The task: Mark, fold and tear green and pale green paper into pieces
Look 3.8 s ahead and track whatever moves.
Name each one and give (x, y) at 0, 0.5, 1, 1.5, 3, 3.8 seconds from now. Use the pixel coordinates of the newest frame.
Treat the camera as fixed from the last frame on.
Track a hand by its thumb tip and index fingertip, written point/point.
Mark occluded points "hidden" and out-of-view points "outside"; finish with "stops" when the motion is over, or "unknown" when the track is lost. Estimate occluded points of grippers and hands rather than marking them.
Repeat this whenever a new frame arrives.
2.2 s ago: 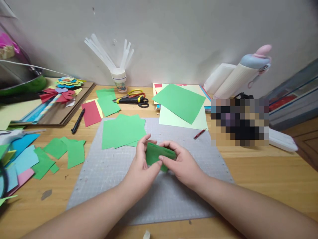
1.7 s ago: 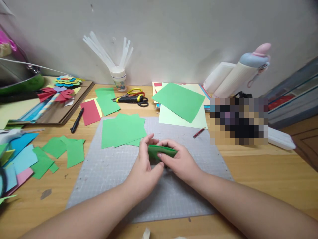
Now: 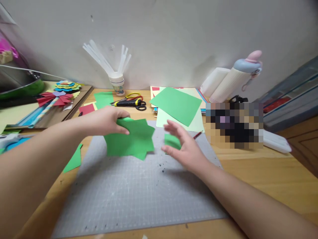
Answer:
stack of small green paper squares: (172, 141) (172, 141) (172, 141) (172, 141) (169, 151) (147, 149)
stack of green paper rectangles: (130, 138) (152, 140) (154, 144) (155, 145) (135, 129) (152, 137)
left hand: (130, 133)/(126, 128) (143, 146)/(134, 121) (148, 145)/(142, 126) (149, 149)/(144, 130) (133, 133)/(133, 130) (139, 137)/(148, 136)
right hand: (162, 145)/(165, 122) (166, 140)/(163, 134) (159, 148)/(159, 137) (155, 152)/(153, 144) (178, 156)/(180, 165) (164, 158)/(149, 162)

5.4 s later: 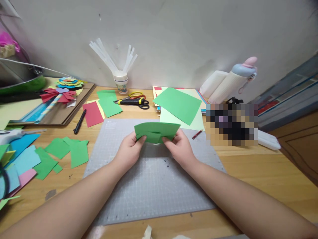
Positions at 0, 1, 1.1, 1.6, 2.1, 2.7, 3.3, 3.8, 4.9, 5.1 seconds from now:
stack of small green paper squares: (153, 137) (135, 117) stops
stack of green paper rectangles: (158, 130) (141, 117) (141, 117) stops
large pale green sheet: hidden hidden hidden hidden hidden hidden (172, 115) (178, 114) (149, 158) (142, 170)
large green sheet: (179, 104) (179, 104) (179, 104) (179, 104) (179, 101) (181, 101) (182, 98) (183, 97) (176, 99) (177, 100)
left hand: (148, 135)/(152, 131) (132, 120)/(127, 110) (132, 121)/(129, 110) (163, 115)/(159, 112) (167, 108)/(165, 109) (166, 104)/(166, 106) (168, 102)/(167, 103) (173, 104)/(172, 105) unknown
right hand: (163, 138)/(164, 130) (185, 118)/(185, 117) (193, 113)/(196, 109) (192, 111)/(196, 106) (191, 108)/(192, 105) (189, 110)/(189, 108) (178, 115)/(176, 107) (189, 115)/(180, 100) (185, 116)/(175, 109) (185, 117)/(176, 108)

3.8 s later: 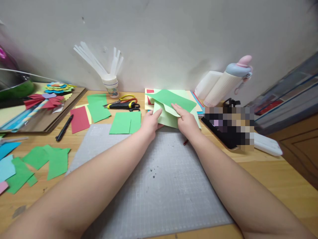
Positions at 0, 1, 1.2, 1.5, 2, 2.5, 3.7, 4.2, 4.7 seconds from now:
large pale green sheet: (168, 118) (134, 168) (124, 182) (107, 208) (109, 216) (112, 201) (120, 175) (127, 198) (116, 197)
red pencil: (186, 142) (186, 142) (186, 142) (186, 142) (189, 143) (206, 174) (156, 161) (164, 140) (158, 137)
large green sheet: (172, 101) (166, 103) (168, 103) (168, 110) stops
right hand: (180, 119)/(171, 104) (176, 120)/(166, 113) (177, 121)/(167, 112) (182, 131)/(173, 118) (188, 146)/(186, 146) (203, 174)/(196, 168) (145, 182)/(159, 170) (157, 150)/(160, 149) (149, 147)/(154, 146)

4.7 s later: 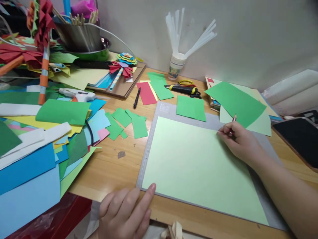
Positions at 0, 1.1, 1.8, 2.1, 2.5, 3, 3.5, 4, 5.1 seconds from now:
left hand: (146, 203)/(153, 186) (141, 202)/(147, 186) (141, 202)/(147, 186) (140, 200)/(147, 185) (140, 201)/(149, 185) (140, 203)/(149, 186) (140, 202)/(150, 187) (140, 202)/(149, 186) (142, 198)/(153, 186)

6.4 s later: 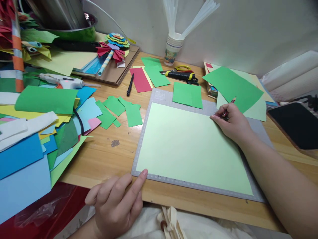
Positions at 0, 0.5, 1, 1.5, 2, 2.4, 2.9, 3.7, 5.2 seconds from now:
red pencil: (229, 108) (229, 108) (229, 108) (229, 107) (228, 107) (234, 107) (250, 104) (197, 186) (197, 181)
left hand: (135, 184)/(144, 173) (136, 186)/(146, 173) (135, 185)/(146, 175) (139, 186)/(147, 174) (138, 185)/(146, 173) (150, 167)/(144, 180) (156, 164)/(165, 148) (159, 164)/(166, 149) (159, 164)/(166, 149)
right hand: (211, 117)/(219, 115) (211, 117)/(219, 114) (211, 117)/(219, 114) (211, 117)/(219, 114) (211, 117)/(219, 114) (213, 116)/(221, 113) (239, 105)/(234, 104) (188, 185)/(188, 186) (185, 175)/(188, 181)

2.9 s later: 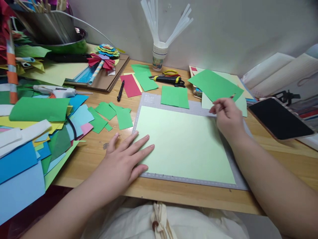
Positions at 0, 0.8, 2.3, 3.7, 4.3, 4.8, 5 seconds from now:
red pencil: (226, 102) (180, 179) (181, 174) (142, 128) (142, 127) (145, 121) (160, 107)
right hand: (217, 104)/(214, 103) (173, 179)/(172, 180) (171, 170)/(173, 175) (137, 134)/(138, 134) (136, 133)/(138, 133) (138, 125)/(140, 127) (153, 104)/(151, 106)

